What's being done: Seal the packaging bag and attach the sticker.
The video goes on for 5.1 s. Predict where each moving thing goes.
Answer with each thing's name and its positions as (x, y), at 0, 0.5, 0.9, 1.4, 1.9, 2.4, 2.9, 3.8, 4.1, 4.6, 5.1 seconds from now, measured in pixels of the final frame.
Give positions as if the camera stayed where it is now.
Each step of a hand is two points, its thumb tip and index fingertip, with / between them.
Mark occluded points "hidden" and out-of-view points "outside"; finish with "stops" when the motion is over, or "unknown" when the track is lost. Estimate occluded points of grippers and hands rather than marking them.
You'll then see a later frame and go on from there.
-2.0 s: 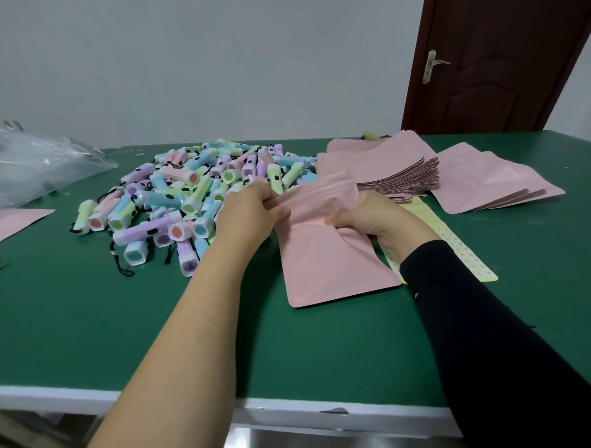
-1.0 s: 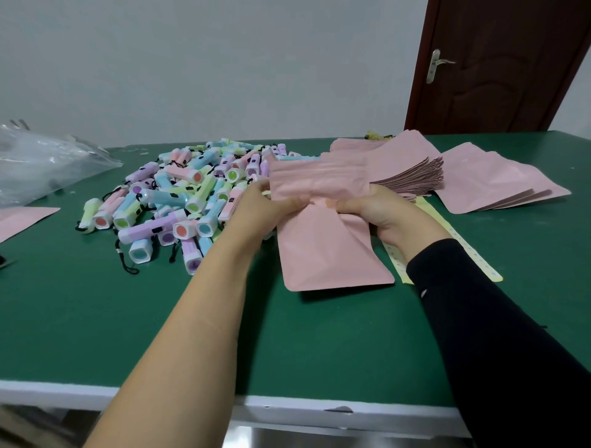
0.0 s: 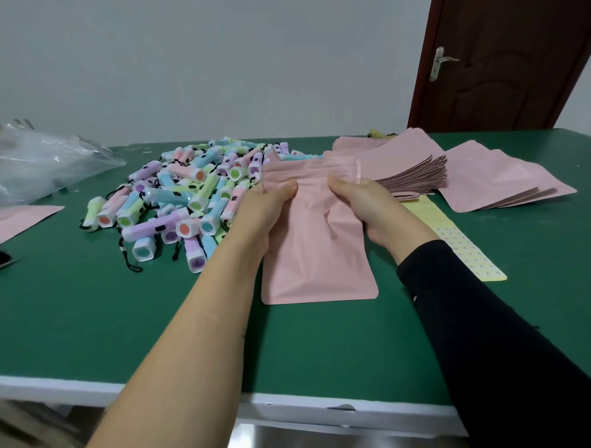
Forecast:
filled pink packaging bag: (316, 231) (319, 228) (323, 230) (334, 250) (321, 269) (341, 234) (369, 184) (334, 205) (320, 216) (322, 240) (333, 235)
left hand: (297, 184)/(295, 187) (282, 175)/(288, 175) (288, 177)/(292, 176) (307, 183)/(289, 170) (314, 200)/(295, 213) (289, 177)/(283, 188) (311, 155)/(347, 162) (297, 204)/(305, 189) (297, 174)/(293, 172) (302, 189)/(300, 180) (283, 176)/(288, 186)
right hand: (325, 180)/(321, 186) (338, 169)/(338, 188) (352, 168)/(356, 183) (334, 185)/(335, 184) (321, 190)/(320, 199) (362, 155)/(363, 169) (403, 160)/(382, 160) (389, 144)/(356, 162) (344, 169)/(343, 173) (329, 180)/(329, 177) (351, 162)/(356, 191)

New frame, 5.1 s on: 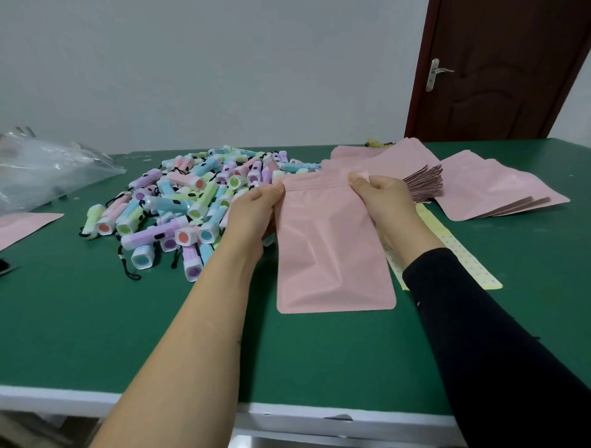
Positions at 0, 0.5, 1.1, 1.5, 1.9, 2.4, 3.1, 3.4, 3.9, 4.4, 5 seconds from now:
filled pink packaging bag: (331, 244) (322, 247) (322, 247) (322, 247) (322, 247) (322, 247) (322, 247) (322, 247) (322, 247) (327, 256) (355, 260)
small round sticker: hidden hidden hidden hidden hidden (391, 235) (393, 234) (395, 233) (400, 212) (391, 215) hidden
left hand: (282, 185)/(287, 195) (288, 201)/(291, 175) (399, 245)/(395, 231) (403, 248)/(383, 234) (400, 240)/(382, 230) (378, 229)/(382, 230) (384, 227)/(381, 231) (384, 228)/(381, 231) (384, 230)/(381, 232) (358, 241)/(338, 220) (336, 218)/(339, 190)
right hand: (348, 172)/(353, 199) (399, 197)/(387, 194) (395, 247)/(384, 228) (397, 246)/(388, 224) (393, 244)/(389, 227) (392, 238)/(390, 230) (391, 232)/(393, 222) (392, 233)/(395, 230) (399, 210)/(397, 211) (394, 216)/(392, 215) (359, 217)/(363, 213)

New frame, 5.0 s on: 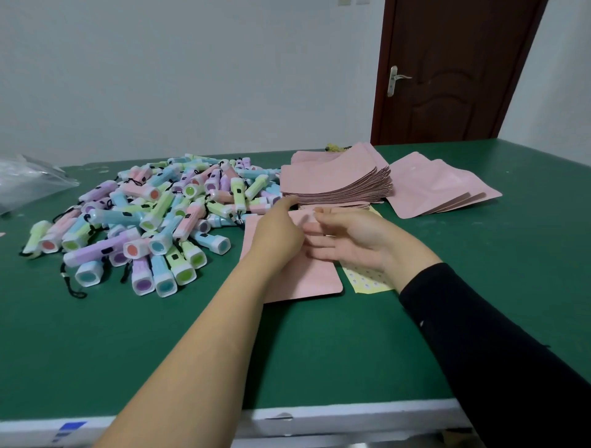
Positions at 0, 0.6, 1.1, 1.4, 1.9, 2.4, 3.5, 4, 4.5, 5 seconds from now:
filled pink packaging bag: (297, 262) (288, 257) (281, 235) (264, 212) (271, 230) (274, 234) (276, 234) (279, 233) (280, 217) (285, 208)
small round sticker: hidden hidden hidden hidden (296, 190) (296, 201) (295, 201) (296, 192) (296, 184) (305, 178)
left hand: (291, 222)/(293, 195) (302, 220)/(278, 218) (274, 185)/(286, 175) (236, 195)/(245, 194) (261, 215)/(267, 212) (263, 218)/(269, 216) (264, 219)/(271, 217) (268, 217)/(274, 217) (266, 211)/(271, 208) (275, 220)/(277, 211)
right hand: (309, 220)/(312, 216) (318, 215)/(319, 211) (290, 169)/(293, 167) (301, 185)/(302, 180) (297, 192)/(294, 191) (300, 200)/(294, 200) (296, 191)/(295, 198) (294, 202)/(297, 200) (292, 210)/(292, 205) (295, 210)/(297, 202)

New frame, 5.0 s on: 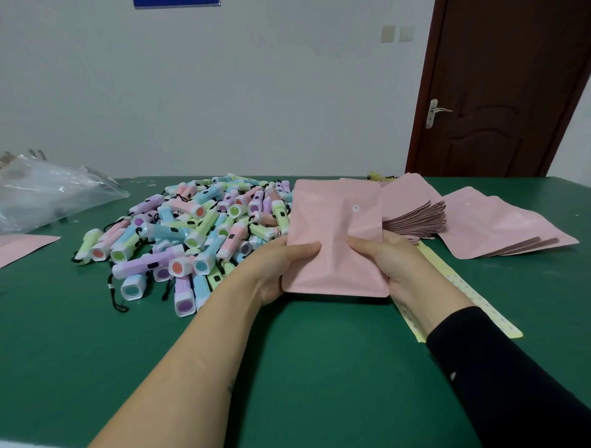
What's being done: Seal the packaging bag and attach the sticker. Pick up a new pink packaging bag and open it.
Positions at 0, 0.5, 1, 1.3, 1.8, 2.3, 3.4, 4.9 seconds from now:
filled pink packaging bag: (336, 238) (327, 223) (327, 208) (322, 213) (355, 202) (510, 187) (497, 219) (494, 214)
small round sticker: (356, 208) (338, 192) (337, 177) (320, 179) (342, 171) (507, 160) hidden hidden
left hand: (323, 249)/(323, 240) (323, 242)/(320, 231) (329, 242)/(325, 235) (324, 228)/(322, 223) (261, 209)/(268, 203) (322, 232)/(332, 232) (344, 242)/(346, 246) (351, 246)/(353, 249)
right hand: (343, 240)/(345, 232) (344, 240)/(345, 230) (340, 236)/(342, 231) (331, 240)/(330, 230) (383, 218)/(379, 211) (509, 208)/(513, 202) (491, 224)/(516, 229) (514, 239)/(510, 235)

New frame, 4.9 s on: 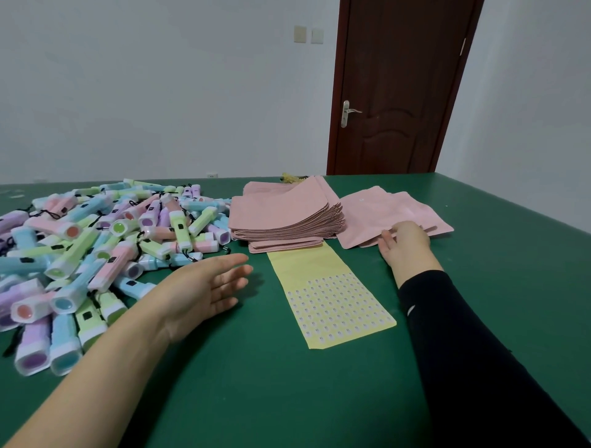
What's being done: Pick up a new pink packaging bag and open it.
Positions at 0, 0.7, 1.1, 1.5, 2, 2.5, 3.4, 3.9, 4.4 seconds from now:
left hand: (246, 259)/(253, 259) (245, 257)/(252, 258) (245, 256)/(252, 258) (267, 263)/(273, 256) (384, 234)/(372, 218) (390, 227)/(390, 226) (368, 245)/(371, 231) (372, 235)/(363, 226) (220, 259)/(230, 256)
right hand: (397, 234)/(395, 230) (360, 231)/(357, 237) (366, 231)/(362, 235) unknown

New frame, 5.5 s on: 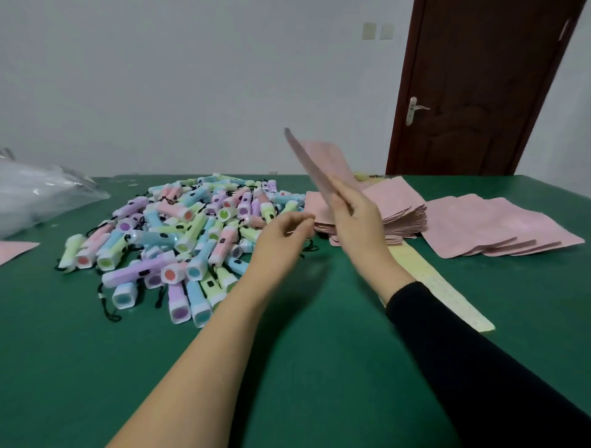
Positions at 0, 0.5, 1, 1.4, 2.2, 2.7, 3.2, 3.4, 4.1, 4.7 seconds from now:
empty pink packaging bag: (325, 172) (303, 187) (298, 191) (297, 191) (320, 191) (286, 194) (280, 194) (278, 193) (285, 205) (285, 210)
left hand: (311, 220)/(316, 218) (293, 202)/(299, 206) (303, 207)/(303, 211) (300, 203)/(300, 210) (310, 216)/(316, 221) (301, 219)/(309, 220) (303, 223)/(301, 241) (302, 220)/(304, 223) (298, 225)/(299, 238) (296, 223)/(297, 234)
right hand: (334, 195)/(326, 174) (295, 226)/(298, 213) (305, 221)/(301, 207) (308, 218)/(294, 207) (320, 224)/(312, 220) (313, 226)/(301, 193) (311, 229)/(301, 201) (311, 226)/(304, 198) (313, 228)/(300, 215) (313, 231)/(298, 218)

